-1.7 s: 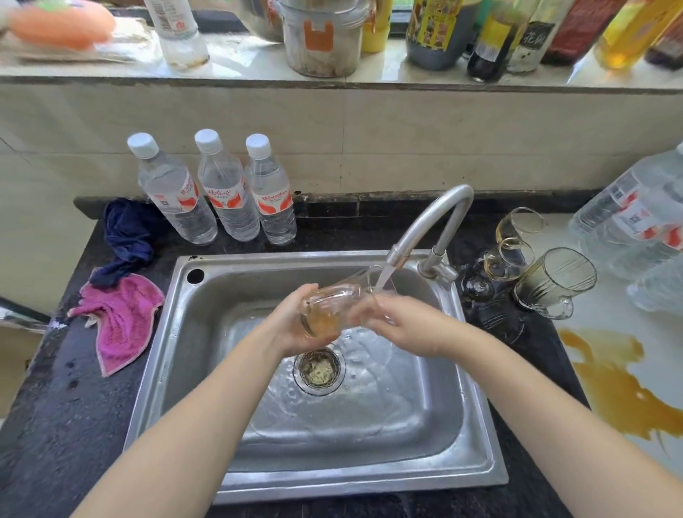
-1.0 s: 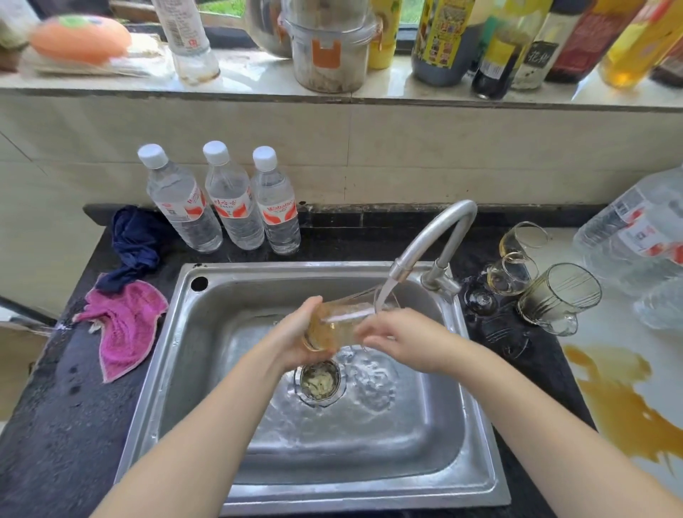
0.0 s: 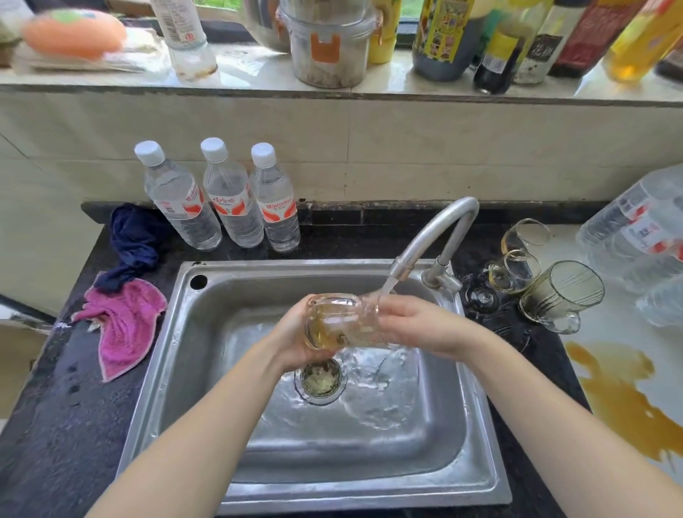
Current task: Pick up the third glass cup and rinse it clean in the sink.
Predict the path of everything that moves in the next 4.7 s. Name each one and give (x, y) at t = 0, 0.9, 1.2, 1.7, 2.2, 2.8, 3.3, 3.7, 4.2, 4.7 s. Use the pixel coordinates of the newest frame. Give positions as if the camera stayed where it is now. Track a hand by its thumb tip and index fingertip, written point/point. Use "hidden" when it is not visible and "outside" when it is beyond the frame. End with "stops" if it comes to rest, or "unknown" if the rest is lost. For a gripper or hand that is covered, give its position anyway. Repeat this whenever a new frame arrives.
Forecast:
clear glass mug: (350, 321) (350, 327) (350, 326) (352, 321) (343, 322) (331, 312) (346, 311) (360, 307) (354, 306) (350, 312)
left hand: (333, 303)/(343, 313) (326, 302)/(337, 306) (325, 297)/(338, 300) (323, 282)/(343, 307) (324, 284)/(342, 306) (309, 270)/(309, 277) (316, 298)/(330, 304) (329, 292)/(341, 301) (324, 285)/(342, 298) (323, 300)/(340, 310)
right hand: (366, 322)/(346, 321) (323, 327)/(302, 334) (331, 317)/(309, 323) (329, 323)/(306, 314) (326, 328)/(308, 318) (366, 324)/(351, 319) (370, 295)/(360, 302) (374, 287)/(371, 297) (368, 296)/(355, 293) (370, 311)/(362, 311)

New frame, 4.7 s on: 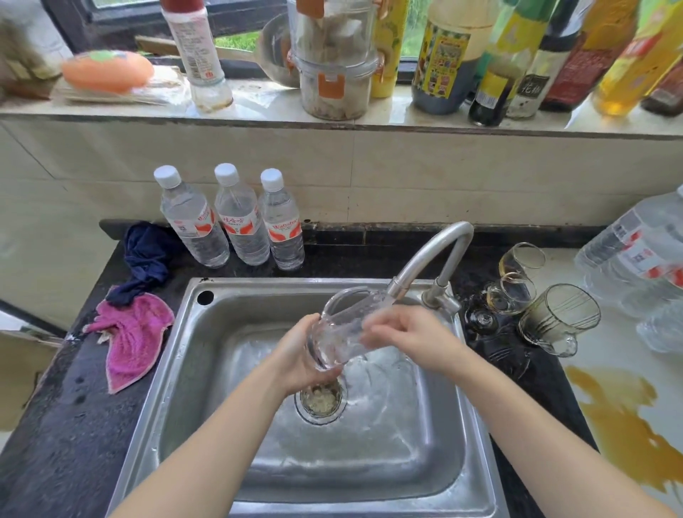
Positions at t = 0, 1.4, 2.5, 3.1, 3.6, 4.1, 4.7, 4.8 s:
clear glass mug: (350, 330) (355, 340) (352, 339) (371, 334) (379, 327) (371, 337) (386, 327) (384, 326)
left hand: (324, 317)/(340, 328) (337, 314)/(352, 330) (334, 300)/(338, 316) (365, 287)/(369, 288) (386, 291)/(359, 282) (372, 279)/(389, 305) (391, 324)/(367, 291) (391, 317)/(368, 288)
right hand: (369, 329)/(361, 329) (344, 347)/(339, 349) (340, 351)/(315, 338) (386, 300)/(378, 318) (400, 305)/(390, 302) (410, 301)/(397, 303) (399, 288)/(365, 303) (397, 290)/(368, 301)

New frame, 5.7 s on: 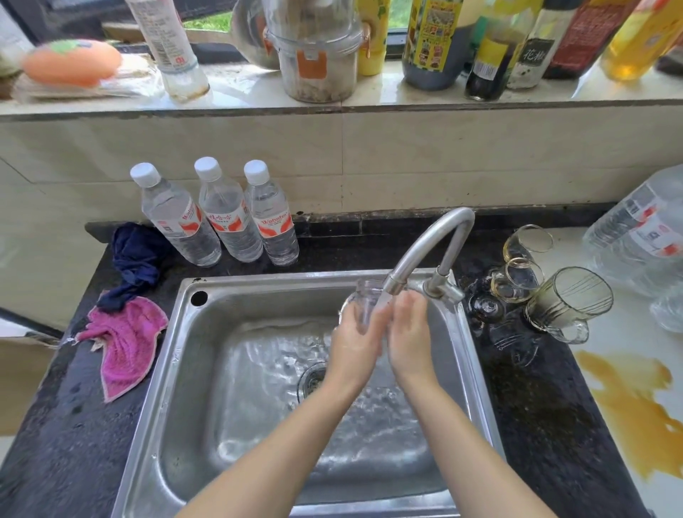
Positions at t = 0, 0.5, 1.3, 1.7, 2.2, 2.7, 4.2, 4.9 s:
clear glass mug: (376, 324) (378, 320) (375, 317) (382, 320) (373, 306) (389, 340) (386, 351) (372, 344)
left hand: (391, 299)/(382, 303) (357, 280)/(381, 291) (384, 285)/(381, 311) (380, 299)/(377, 305) (370, 264)/(364, 281) (368, 288)/(409, 322) (396, 297)/(395, 313) (349, 287)/(378, 297)
right hand: (393, 287)/(389, 292) (378, 281)/(362, 292) (384, 296)/(364, 298) (408, 269)/(363, 281) (350, 312)/(368, 281) (405, 286)/(380, 290) (365, 368)/(382, 319) (372, 339)/(355, 340)

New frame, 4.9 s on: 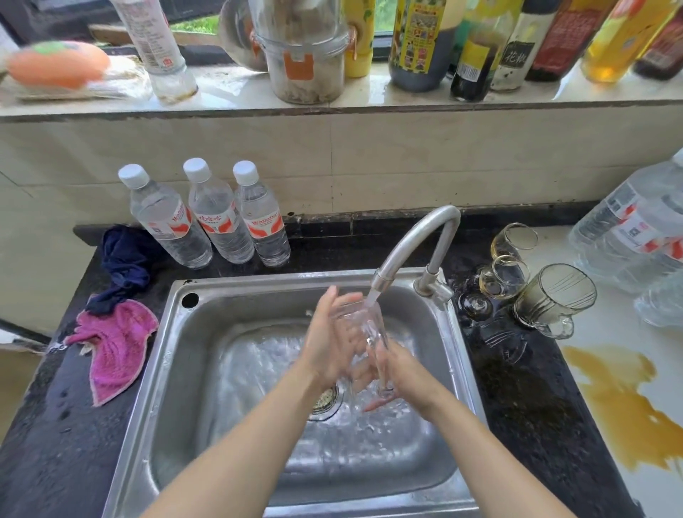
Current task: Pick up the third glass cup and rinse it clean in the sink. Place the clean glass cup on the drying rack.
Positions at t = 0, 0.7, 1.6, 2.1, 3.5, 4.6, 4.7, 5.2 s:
clear glass mug: (363, 342) (327, 303) (349, 321) (343, 330) (387, 324) outside outside hidden
left hand: (339, 286)/(368, 296) (328, 251)/(322, 262) (348, 296)/(346, 307) (359, 308)/(326, 278) (402, 344)/(386, 295) outside outside unknown
right hand: (362, 336)/(346, 339) (355, 293)/(354, 314) (370, 298)/(355, 314) (372, 293)/(372, 312) (397, 336)/(394, 360) outside outside unknown

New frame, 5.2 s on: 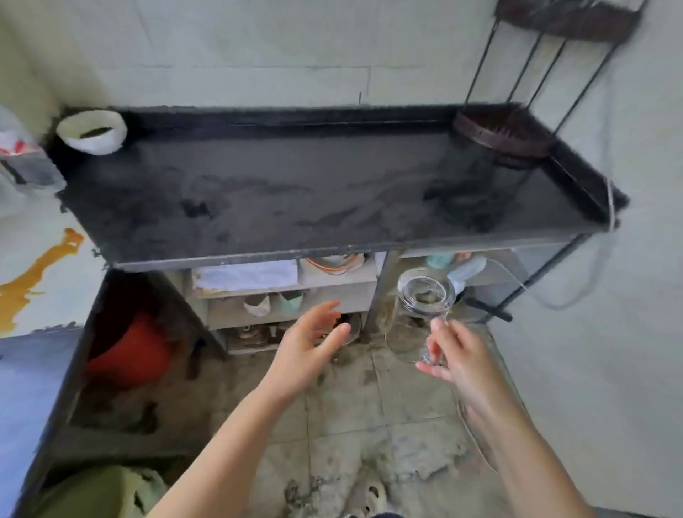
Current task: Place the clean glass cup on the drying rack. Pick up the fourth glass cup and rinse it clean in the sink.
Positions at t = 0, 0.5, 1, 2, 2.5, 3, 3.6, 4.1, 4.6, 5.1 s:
clear glass mug: (418, 316) (532, 201) (599, 43) outside outside hidden hidden hidden hidden hidden
left hand: (349, 327)/(343, 302) (466, 214)/(465, 199) (526, 93)/(526, 84) (558, 33)/(561, 18) (545, 37)/(549, 17) (408, 180)/(395, 170) (271, 414)/(231, 422) outside outside outside
right hand: (432, 321)/(429, 346) (540, 209)/(533, 229) (617, 46)/(612, 63) outside (595, 10)/(590, 7) (427, 160)/(417, 161) (280, 361)/(251, 352) outside outside outside

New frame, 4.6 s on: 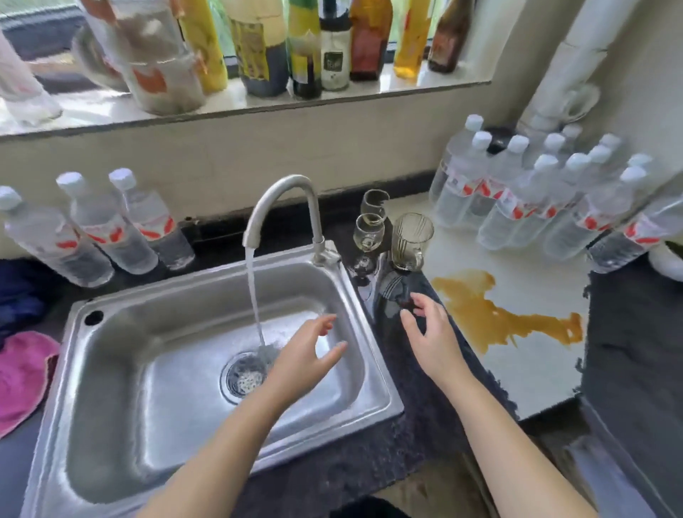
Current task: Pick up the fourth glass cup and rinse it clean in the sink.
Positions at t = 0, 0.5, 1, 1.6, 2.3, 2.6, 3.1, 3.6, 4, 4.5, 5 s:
ribbed tinted glass mug: (411, 241) (410, 240) (348, 287) (234, 298) (235, 295) (236, 291) (240, 290) (243, 287) (237, 296) (243, 294) (237, 300)
left hand: (344, 340)/(336, 311) (367, 313)/(369, 296) (317, 283)/(336, 292) (205, 294)/(213, 304) (213, 295)/(231, 295) (215, 289)/(232, 293) (218, 285)/(240, 297) (228, 285)/(236, 290) (219, 294)/(234, 295) (225, 291)/(247, 296) (229, 289)/(234, 309)
right hand: (404, 309)/(409, 291) (416, 248)/(420, 255) (372, 296)/(365, 311) (236, 275)/(226, 288) (227, 285)/(219, 292) (227, 289)/(222, 293) (244, 291)/(238, 295) (226, 280)/(218, 284) (239, 298)/(231, 299) (233, 279)/(227, 287) (243, 305)/(221, 304)

